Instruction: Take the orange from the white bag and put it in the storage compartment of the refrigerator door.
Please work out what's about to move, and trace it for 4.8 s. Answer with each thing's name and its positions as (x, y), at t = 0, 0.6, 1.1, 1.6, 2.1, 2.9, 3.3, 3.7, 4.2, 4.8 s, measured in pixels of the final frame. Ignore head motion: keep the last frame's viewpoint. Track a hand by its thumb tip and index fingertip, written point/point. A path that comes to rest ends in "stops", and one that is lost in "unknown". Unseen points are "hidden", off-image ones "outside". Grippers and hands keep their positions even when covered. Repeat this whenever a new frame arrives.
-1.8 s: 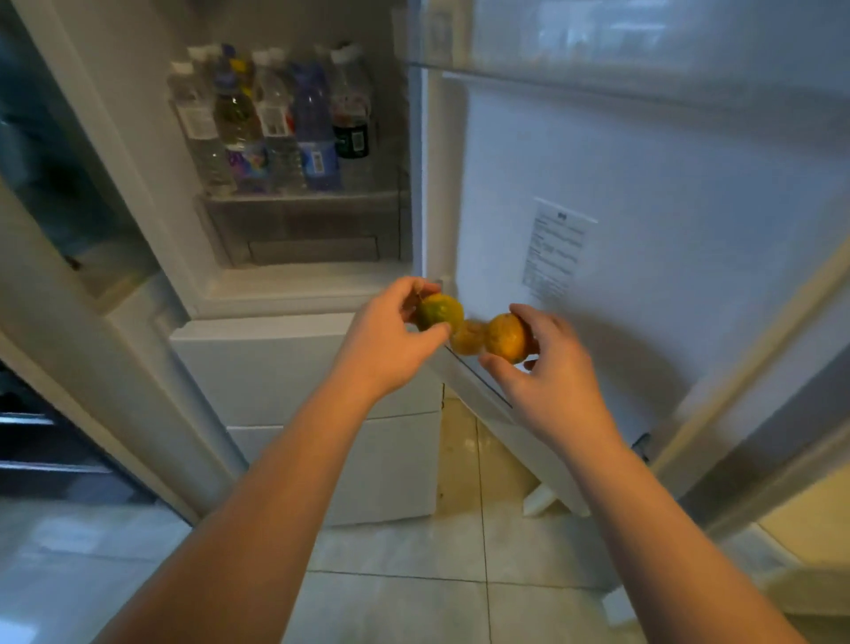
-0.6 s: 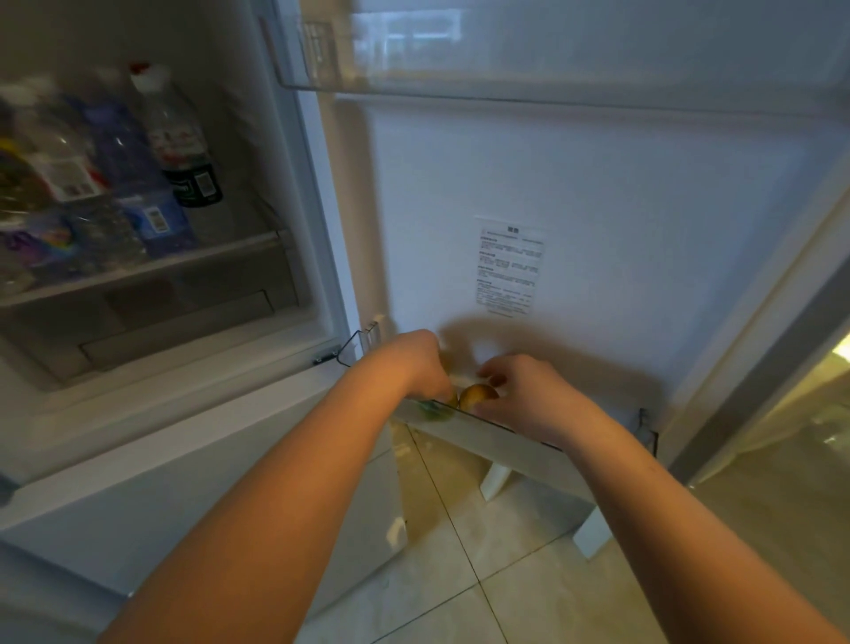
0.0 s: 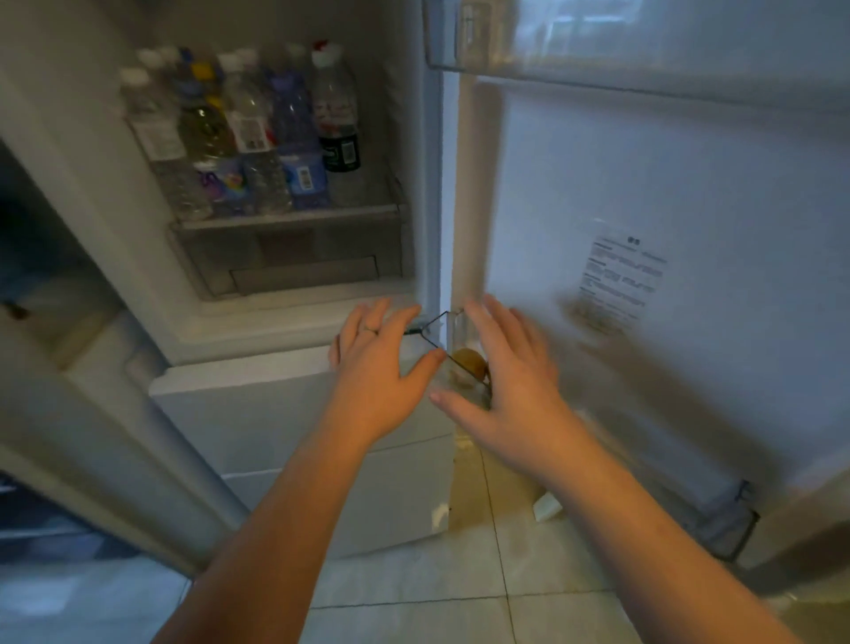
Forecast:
orange: (551, 427) (558, 446) stops
left hand: (437, 348)/(417, 301) (308, 537)/(229, 483) outside outside outside outside outside outside/(806, 350) (771, 337)/(763, 336) (782, 348)/(771, 347)
right hand: (428, 387)/(464, 292) (348, 562)/(363, 416) outside/(426, 592) outside outside outside outside outside (815, 337)/(807, 342) (805, 369)/(791, 369)

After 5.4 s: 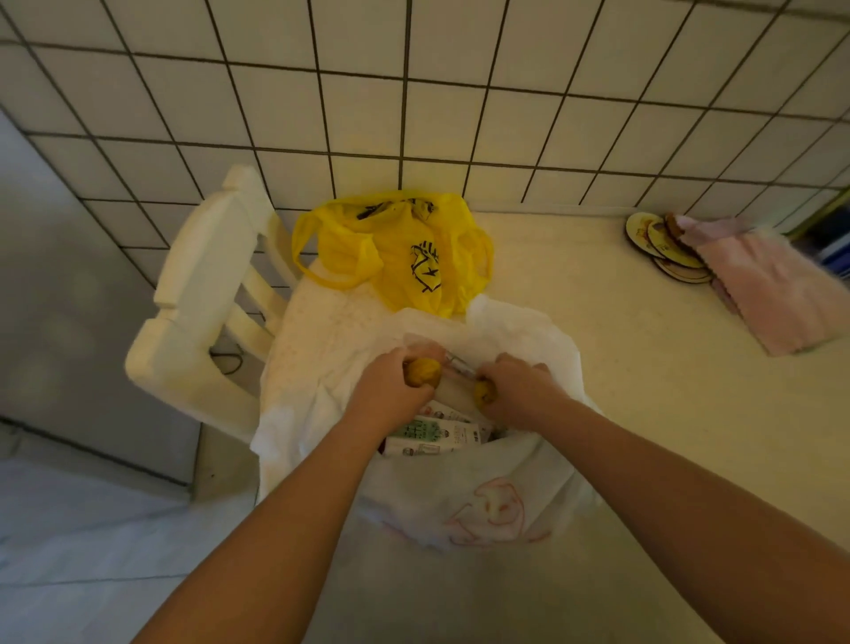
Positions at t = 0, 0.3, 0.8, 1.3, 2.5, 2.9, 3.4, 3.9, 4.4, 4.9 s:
orange with a stem: (422, 372) (409, 398) (395, 573) outside hidden hidden outside outside outside outside
yellowish orange: (485, 390) (498, 405) (527, 618) outside hidden hidden hidden outside outside outside
left hand: (433, 383)/(421, 362) (428, 410)/(410, 386) (414, 616)/(390, 559) outside unknown
right hand: (484, 397)/(476, 384) (486, 422)/(487, 384) outside/(524, 575) outside unknown

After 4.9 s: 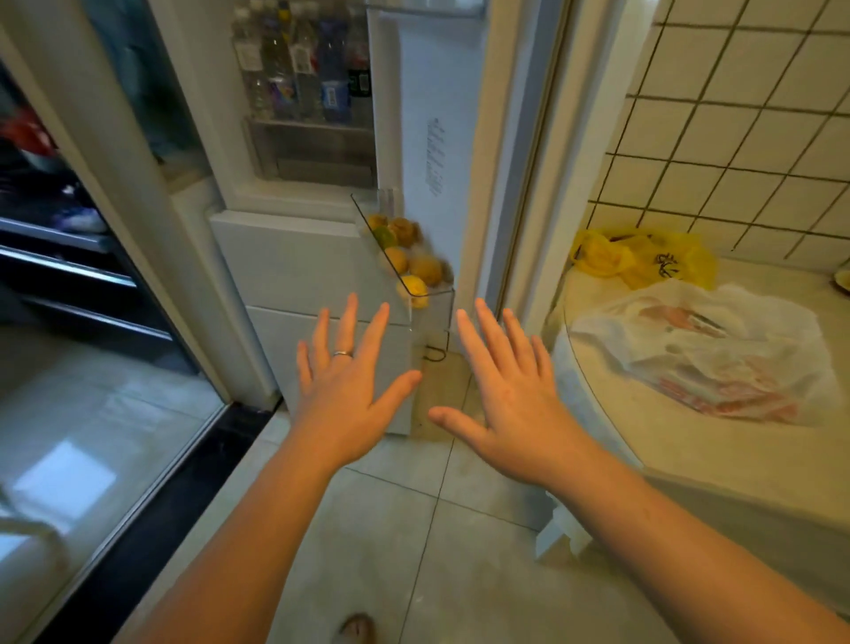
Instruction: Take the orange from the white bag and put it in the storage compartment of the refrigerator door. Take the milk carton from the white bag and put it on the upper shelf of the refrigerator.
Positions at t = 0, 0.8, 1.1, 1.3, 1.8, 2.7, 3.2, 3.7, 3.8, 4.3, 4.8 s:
green and white milk carton: hidden hidden hidden hidden hidden (647, 342) (643, 336) (645, 338) (644, 338) (677, 290) (716, 326)
green and white milk carton: hidden hidden hidden hidden (724, 312) (688, 341) (688, 341) (692, 339) (696, 339) (753, 272) (829, 328)
left hand: (415, 370)/(383, 302) (746, 483)/(711, 409) (766, 406)/(725, 363) (752, 364)/(714, 340) (696, 332)/(677, 320) (659, 351)/(639, 340) (652, 344)/(641, 340) (652, 347)/(642, 343) (649, 344)/(640, 343) (672, 290)/(671, 277) (702, 302)/(720, 308)
right hand: (429, 407)/(462, 309) (772, 514)/(792, 432) (811, 427)/(833, 373) (809, 378)/(811, 343) (758, 324)/(748, 310) (697, 345)/(682, 336) (694, 347)/(676, 339) (700, 351)/(699, 337) (700, 349)/(697, 335) (736, 288)/(755, 274) (817, 308)/(806, 306)

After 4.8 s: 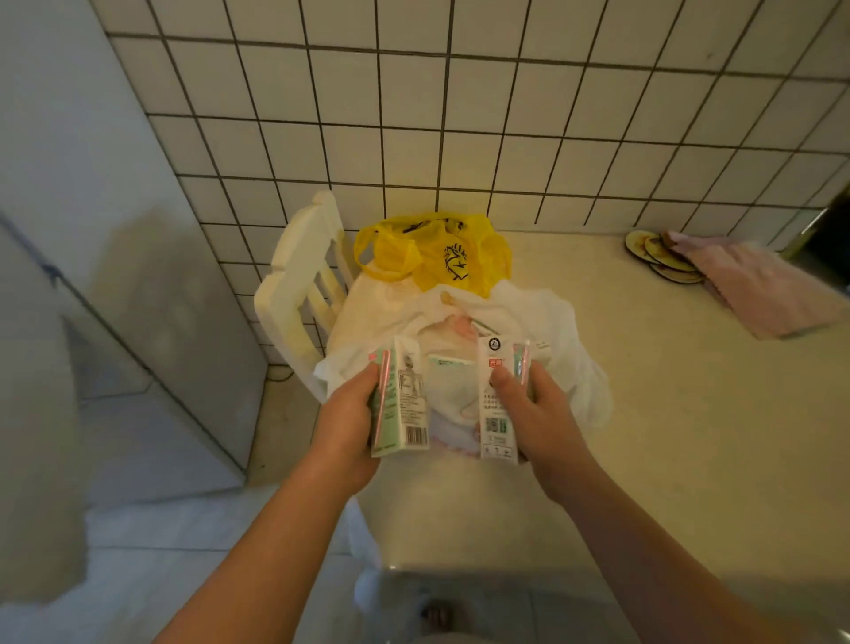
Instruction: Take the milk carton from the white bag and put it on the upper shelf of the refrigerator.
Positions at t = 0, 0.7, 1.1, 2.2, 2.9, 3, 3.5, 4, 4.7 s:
green and white milk carton: (400, 396) outside outside outside outside outside outside outside outside
green and white milk carton: (502, 398) outside outside outside outside outside outside outside outside
left hand: (378, 364)/(406, 367) outside outside outside outside outside outside outside outside
right hand: (493, 367)/(487, 359) outside outside outside outside outside outside outside outside

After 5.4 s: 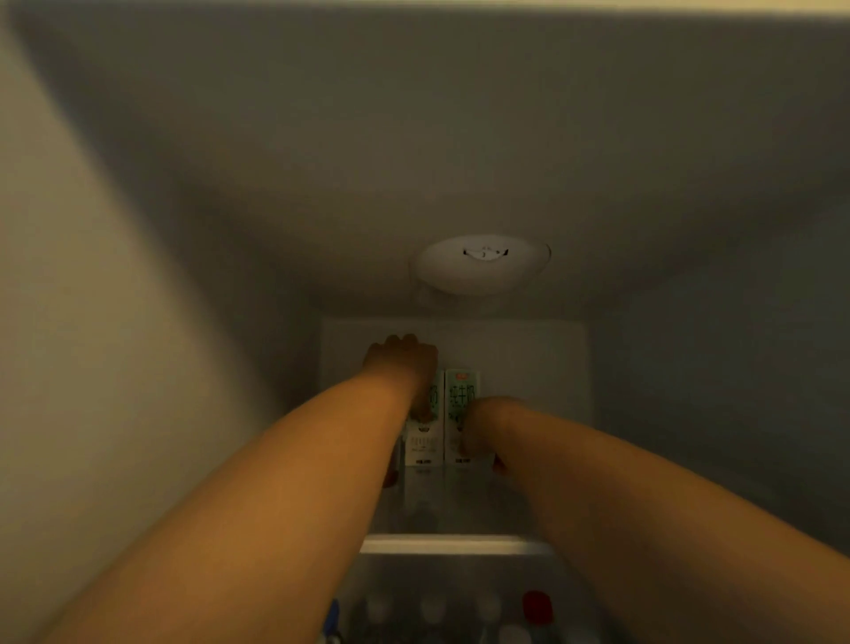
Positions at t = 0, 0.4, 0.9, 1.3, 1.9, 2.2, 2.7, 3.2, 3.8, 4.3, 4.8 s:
green and white milk carton: (425, 420) (425, 427) (440, 441) (465, 465) (465, 465) (465, 465) hidden hidden hidden hidden hidden
green and white milk carton: (462, 417) (460, 415) (478, 428) (505, 450) (505, 450) (505, 450) hidden hidden hidden hidden hidden
left hand: (429, 423)/(422, 362) (420, 412)/(422, 359) (463, 381)/(449, 326) outside/(440, 515) unknown
right hand: (471, 438)/(475, 421) (449, 447)/(466, 423) (502, 410)/(532, 365) outside/(609, 534) unknown

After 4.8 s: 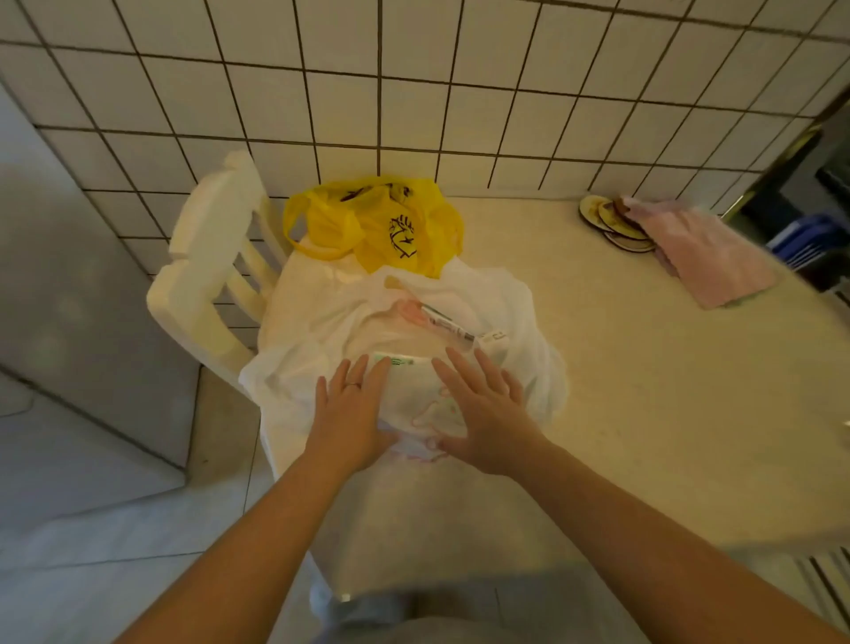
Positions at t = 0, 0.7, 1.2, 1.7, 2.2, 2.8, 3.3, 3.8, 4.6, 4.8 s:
green and white milk carton: hidden (418, 402) (418, 402) (420, 408) (398, 400) (381, 530) outside hidden hidden hidden
green and white milk carton: hidden (401, 362) (401, 362) (406, 366) (427, 314) (559, 521) outside hidden hidden hidden
left hand: (402, 425)/(382, 355) (398, 471)/(396, 450) (402, 426)/(382, 386) (410, 427)/(388, 394) (394, 399)/(363, 391) (328, 450)/(394, 466) outside outside unknown
right hand: (432, 437)/(436, 357) (434, 440)/(431, 442) (399, 372)/(392, 345) (405, 390)/(401, 365) (424, 327)/(433, 310) (532, 433)/(493, 431) outside outside unknown

